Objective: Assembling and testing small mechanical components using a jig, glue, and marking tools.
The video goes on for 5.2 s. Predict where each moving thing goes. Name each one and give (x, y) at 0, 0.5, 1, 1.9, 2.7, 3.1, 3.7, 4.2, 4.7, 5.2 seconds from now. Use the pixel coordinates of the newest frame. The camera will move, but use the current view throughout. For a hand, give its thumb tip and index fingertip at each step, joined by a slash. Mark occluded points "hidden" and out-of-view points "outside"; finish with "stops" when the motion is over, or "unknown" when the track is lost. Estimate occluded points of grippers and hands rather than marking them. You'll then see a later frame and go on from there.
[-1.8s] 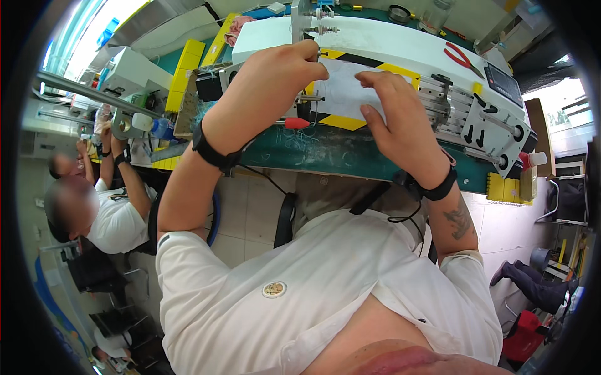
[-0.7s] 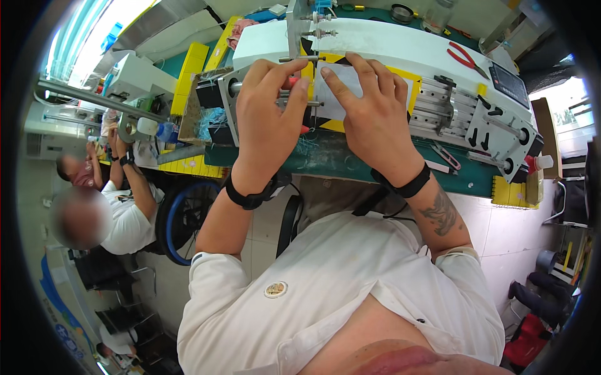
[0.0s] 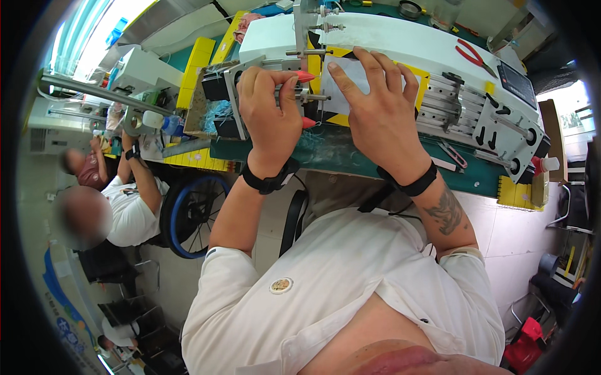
left hand: (292, 77)/(289, 80) (291, 93)/(287, 95) (340, 126)/(334, 136) (470, 190)/(496, 189) (458, 198)/(474, 203) (461, 211)/(463, 207) (449, 186)/(450, 180) (453, 179)/(452, 178) (453, 176)/(453, 175) (464, 180)/(466, 171)
right hand: (362, 106)/(336, 69) (355, 106)/(336, 73) (424, 140)/(418, 115) (532, 208)/(531, 209) (494, 308)/(491, 307) (457, 222)/(461, 221) (450, 195)/(453, 196) (456, 186)/(457, 186) (515, 153)/(517, 157) (475, 178)/(476, 179)

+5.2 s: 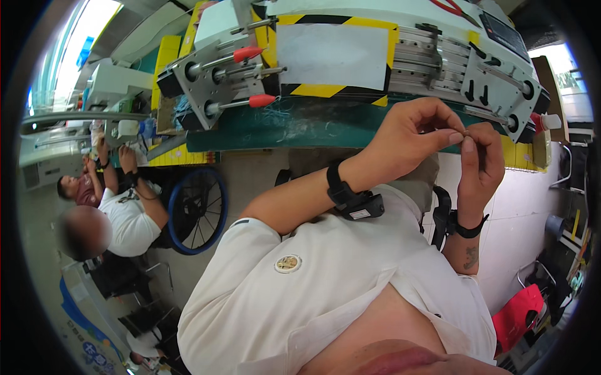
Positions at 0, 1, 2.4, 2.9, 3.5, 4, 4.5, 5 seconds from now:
left hand: (454, 141)/(456, 130) (470, 153)/(465, 142) (447, 192)/(448, 187) (457, 187)/(475, 177) (466, 169)/(496, 155) (465, 175)/(491, 164) (436, 182)/(461, 177) (423, 172)/(447, 165)
right hand: (467, 138)/(468, 139) (471, 148)/(473, 149) (448, 203)/(454, 204) (515, 201)/(515, 200) (538, 170)/(538, 169) (530, 178)/(533, 179) (526, 183)/(530, 181) (521, 195)/(525, 193)

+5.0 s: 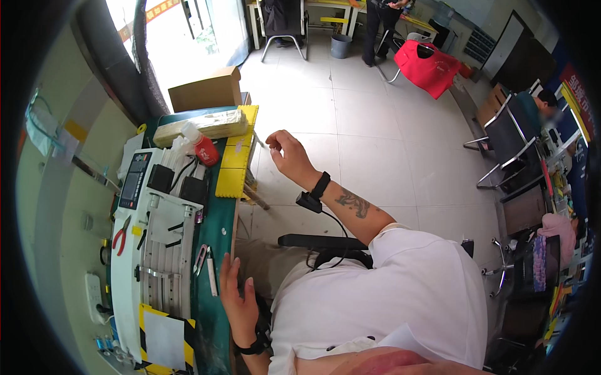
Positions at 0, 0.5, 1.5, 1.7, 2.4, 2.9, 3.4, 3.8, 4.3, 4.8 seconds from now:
small white glue bottle: (191, 132) (191, 132) (191, 132) (191, 132) (139, 249) (124, 349) (126, 348) (128, 348) (123, 336) (127, 342)
left hand: (248, 280)/(239, 260) (244, 276)/(237, 259) (243, 287)/(235, 269) (243, 304)/(233, 287) outside outside (184, 367)/(179, 370) (188, 363)/(182, 366) (172, 370)/(161, 372) (175, 365)/(169, 369)
right hand: (274, 149)/(271, 144) (287, 154)/(283, 147) (244, 156)/(239, 152) (222, 123)/(218, 111) (146, 215)/(136, 211) (124, 350)/(123, 345) unknown

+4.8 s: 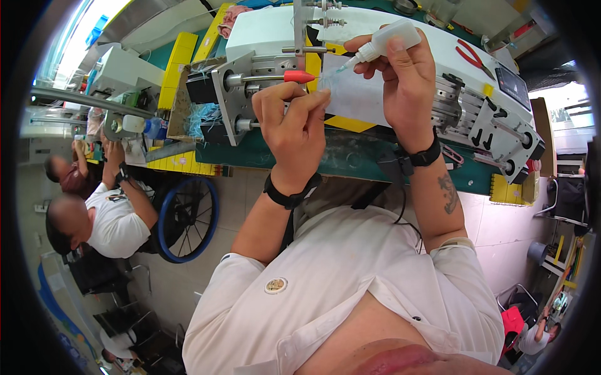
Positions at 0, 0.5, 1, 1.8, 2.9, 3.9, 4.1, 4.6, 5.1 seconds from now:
small white glue bottle: (390, 40) (395, 41) (400, 43) (373, 94) (381, 92) (551, 158) (556, 163) (544, 165) (544, 165)
left hand: (323, 99)/(324, 93) (329, 102)/(327, 99) (325, 104)/(324, 100) (298, 135)/(302, 133) (321, 161)/(323, 158) (334, 172)/(339, 168) (365, 174)/(367, 171) (416, 168)/(414, 162) (354, 140)/(349, 130)
right hand: (398, 37)/(385, 35) (400, 39)/(390, 37) (406, 43)/(395, 39) (371, 93)/(369, 89) (382, 91)/(380, 87) (550, 156)/(548, 146) (555, 158)/(554, 159) (480, 174)/(482, 162) (408, 169)/(413, 159)

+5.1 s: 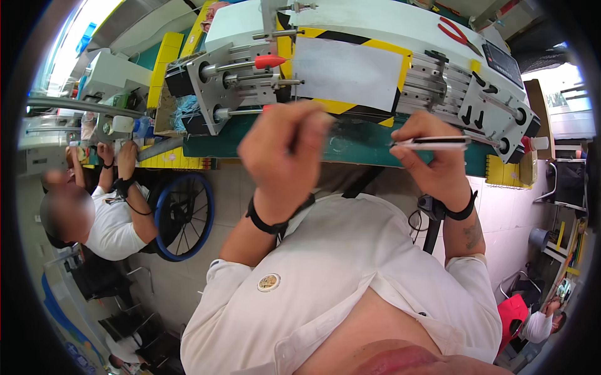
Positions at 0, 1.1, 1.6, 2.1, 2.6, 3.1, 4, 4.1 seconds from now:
slim pink-white tweezer-style snips: (432, 143) (339, 46) (352, 55) (342, 70) (361, 78) (343, 111) stops
left hand: (328, 118)/(322, 108) (301, 92)/(298, 89) (182, 84)/(183, 59) (281, 56)/(294, 48) (276, 55)/(296, 51) (307, 123)/(296, 116) (192, 108)/(191, 83) (213, 109)/(220, 84)
right hand: (391, 148)/(395, 137) (305, 56)/(306, 55) (313, 58)/(311, 53) (307, 67)/(305, 59) (322, 69)/(321, 63) (313, 109)/(315, 106) stops

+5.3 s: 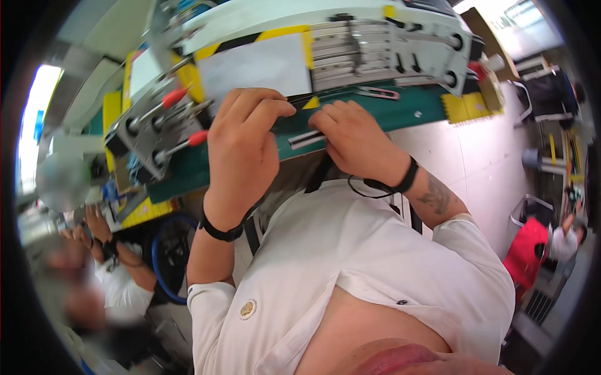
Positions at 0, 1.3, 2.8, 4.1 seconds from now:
slim pink-white tweezer-style snips: (308, 139) hidden (339, 108) (339, 108)
left hand: (266, 123)/(291, 101) (382, 99)/(386, 97) (344, 201)/(348, 202) (403, 130)/(417, 113)
right hand: (334, 140)/(320, 130) (353, 128)/(352, 106) (259, 141)/(254, 142) (447, 123)/(448, 118)

